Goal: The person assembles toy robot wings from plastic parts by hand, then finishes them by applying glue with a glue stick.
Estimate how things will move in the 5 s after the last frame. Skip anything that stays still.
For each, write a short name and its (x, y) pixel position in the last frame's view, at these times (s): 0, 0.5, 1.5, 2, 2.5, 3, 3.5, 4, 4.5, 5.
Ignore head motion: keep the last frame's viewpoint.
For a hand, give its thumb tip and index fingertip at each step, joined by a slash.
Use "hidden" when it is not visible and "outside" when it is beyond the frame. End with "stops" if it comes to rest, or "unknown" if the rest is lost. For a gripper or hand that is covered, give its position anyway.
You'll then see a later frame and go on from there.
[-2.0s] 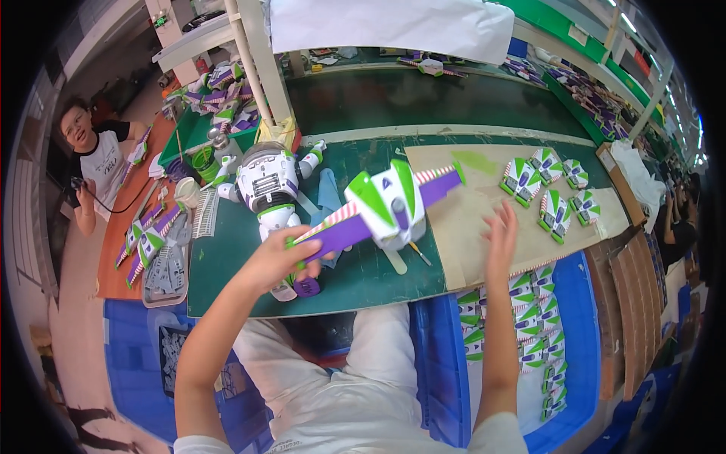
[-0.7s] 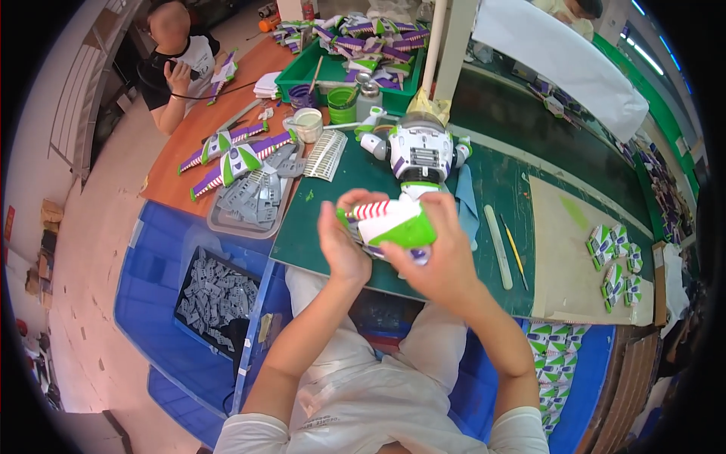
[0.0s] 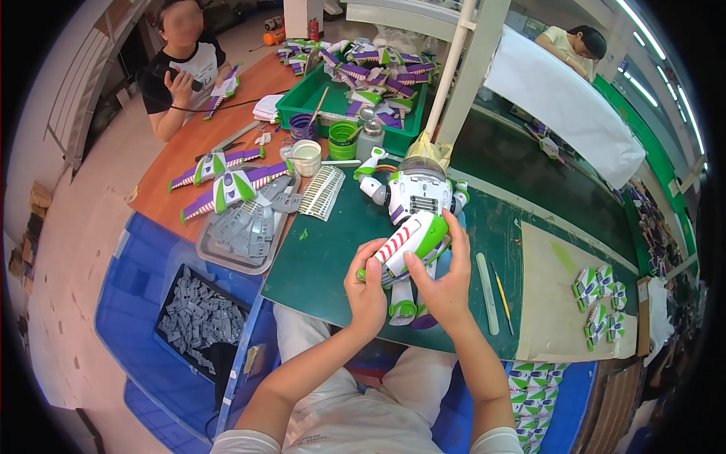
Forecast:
purple, white and green toy wing pack: (408, 244) (411, 263) (384, 280) (379, 299) (381, 320) (375, 317) (374, 326) (381, 274) (411, 197) (419, 196)
pale flat sanding stick: (488, 293) (488, 293) (488, 293) (488, 274) (471, 313) (460, 311) (477, 296) (500, 273) hidden hidden
left hand: (369, 256)/(380, 243) (416, 286)/(399, 253) (383, 305)/(363, 272) (373, 319)/(366, 285) (374, 337)/(380, 303) (370, 336)/(373, 302) (365, 343)/(370, 311) (372, 287)/(365, 259) (404, 208)/(397, 200) (397, 185)/(397, 184)
right hand: (410, 256)/(444, 218) (440, 243)/(443, 229) (501, 264)/(503, 261) (476, 279)/(488, 267) (436, 332)/(429, 325) (424, 325)/(416, 327) (443, 307)/(438, 305) (499, 270)/(506, 250) (424, 183)/(427, 158) (428, 172)/(423, 157)

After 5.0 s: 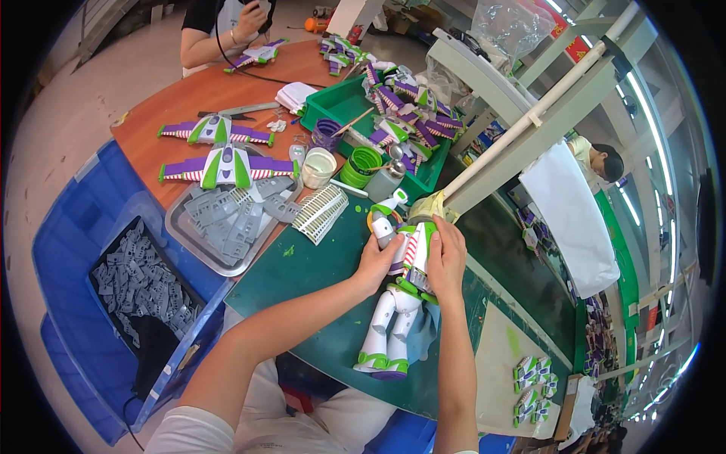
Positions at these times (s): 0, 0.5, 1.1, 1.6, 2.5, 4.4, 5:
purple, white and green toy wing pack: (416, 254) (422, 252) (431, 251) (428, 255) (435, 385) hidden hidden
left hand: (399, 236)/(396, 232) (398, 243)/(396, 235) (417, 251)/(429, 240) (406, 243)/(417, 234) (409, 404)/(414, 373) (311, 318)/(314, 304) outside/(401, 453)
right hand: (437, 238)/(437, 220) (441, 236)/(440, 225) (432, 235)/(437, 222) (479, 260)/(466, 248) (459, 384)/(469, 361) (462, 444)/(459, 445) (325, 434)/(321, 428)

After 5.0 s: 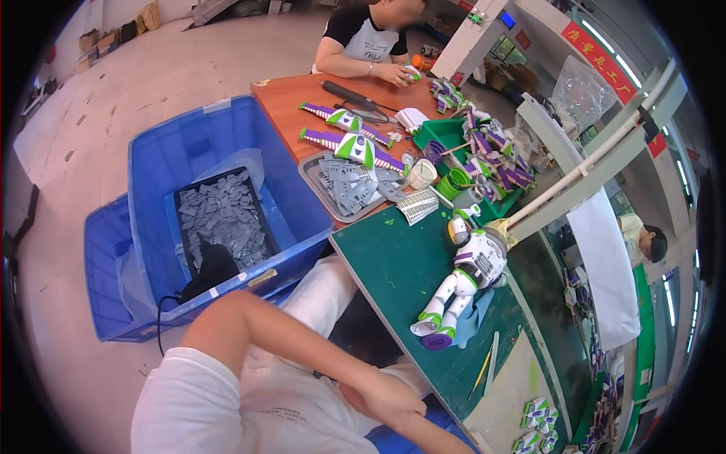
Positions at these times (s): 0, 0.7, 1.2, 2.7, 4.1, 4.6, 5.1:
purple, white and green toy wing pack: (356, 150) (354, 155) (325, 155) (428, 328) (504, 414) (538, 372) (524, 360)
purple, white and green toy wing pack: (411, 75) (411, 75) (411, 75) (358, 167) (508, 343) (532, 350) (515, 338)
purple, white and green toy wing pack: (345, 121) (345, 121) (345, 121) (345, 121) (339, 121) (358, 160) (405, 264)
left hand: (393, 430)/(415, 420) (307, 149)/(320, 136) (270, 172)/(268, 155) (329, 218)/(316, 195) (295, 131)/(299, 130) (301, 185)/(308, 179) (332, 300)/(344, 272)
right hand: (355, 380)/(356, 371) (390, 354)/(392, 344) (340, 315)/(344, 299) (377, 322)/(387, 318) (448, 388)/(464, 389) (519, 370)/(507, 364) (519, 365)/(501, 359)

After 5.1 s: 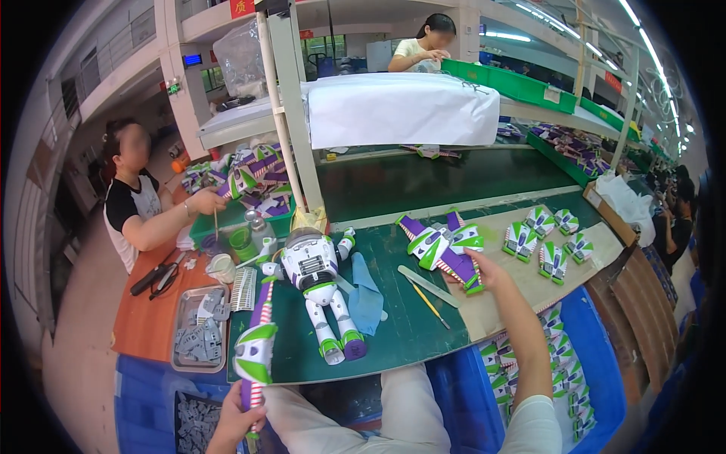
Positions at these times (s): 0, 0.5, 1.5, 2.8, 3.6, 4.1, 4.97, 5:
purple, white and green toy wing pack: (256, 352) (345, 323) (363, 318) (331, 364) (340, 355) (340, 359) (339, 384) (339, 385)
left hand: (268, 411)/(255, 388) (370, 376)/(331, 354) (298, 380)/(336, 369) (270, 334)/(317, 331) (308, 353)/(322, 341) (340, 389)/(330, 351) (324, 397)/(326, 379) (327, 398)/(329, 380)
right hand: (466, 248)/(449, 263) (390, 325)/(381, 304) (384, 307)/(371, 300) (338, 363)/(338, 341) (339, 361)/(331, 338) (337, 365)/(331, 344) (417, 280)/(419, 271) (420, 279)/(421, 270)

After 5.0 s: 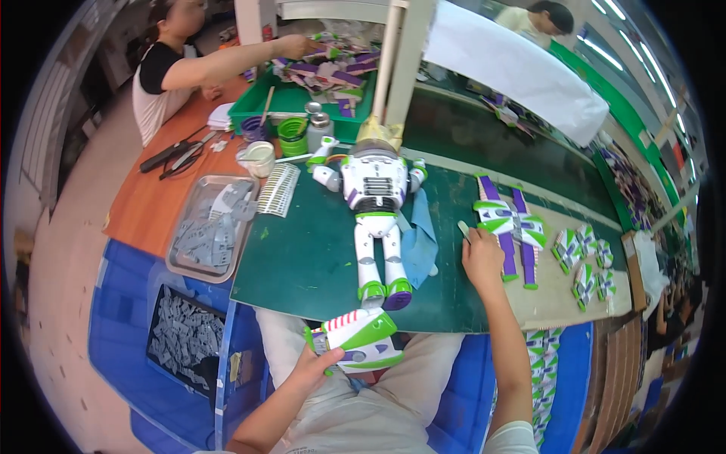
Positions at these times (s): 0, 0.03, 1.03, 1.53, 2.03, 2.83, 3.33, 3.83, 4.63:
pale flat sanding stick: (472, 241) (469, 240) (395, 321) (382, 329) (393, 330) (413, 341) (421, 336) (428, 331) (413, 334)
purple, white and green toy wing pack: (360, 340) (359, 341) (345, 340) (346, 352) (352, 356) (366, 365) (372, 352) (373, 343) (369, 353)
left hand: (339, 353)/(342, 328) (340, 353)/(344, 330) (337, 352)/(336, 319) (341, 361)/(344, 330) (350, 365)/(354, 335) (366, 375)/(375, 347) (375, 360)/(376, 330) (375, 355)/(371, 323) (369, 365)/(374, 332)
right hand: (466, 243)/(470, 233) (467, 243)/(471, 233) (378, 343)/(370, 326) (377, 342)/(348, 339) (384, 348)/(361, 341) (401, 360)/(380, 356) (406, 349)/(390, 342) (409, 339)/(395, 334) (400, 353)/(376, 350)

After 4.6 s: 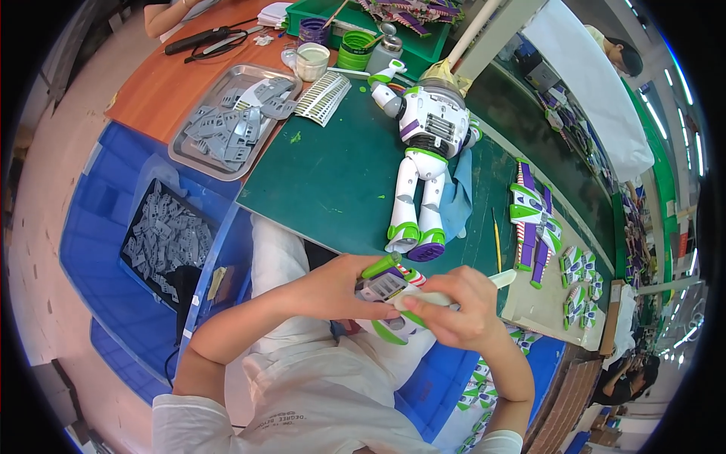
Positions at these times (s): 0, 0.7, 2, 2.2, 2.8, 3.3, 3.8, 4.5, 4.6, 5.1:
pale flat sanding stick: (456, 292) (440, 302) (438, 300) (439, 297) (435, 294) (447, 285) (431, 298) (419, 309) (422, 311) (441, 291)
purple, white and green toy wing pack: (392, 301) (382, 306) (372, 309) (370, 303) (369, 307) (374, 295) (376, 307) (372, 316) (371, 315) (377, 269)
left hand: (392, 314)/(402, 277) (377, 312)/(381, 280) (369, 296)/(381, 275) (364, 295)/(378, 268) (364, 290)/(373, 276) (368, 293)/(376, 270) (367, 313)/(379, 275) (364, 321)/(379, 289) (367, 319)/(384, 288) (364, 293)/(351, 254)
right hand: (427, 309)/(411, 300) (436, 308)/(421, 294) (433, 310)/(415, 295) (436, 307)/(412, 294) (426, 305)/(401, 293) (436, 296)/(435, 272) (428, 312)/(404, 296) (424, 322)/(394, 311) (426, 324)/(400, 311) (437, 313)/(447, 273)

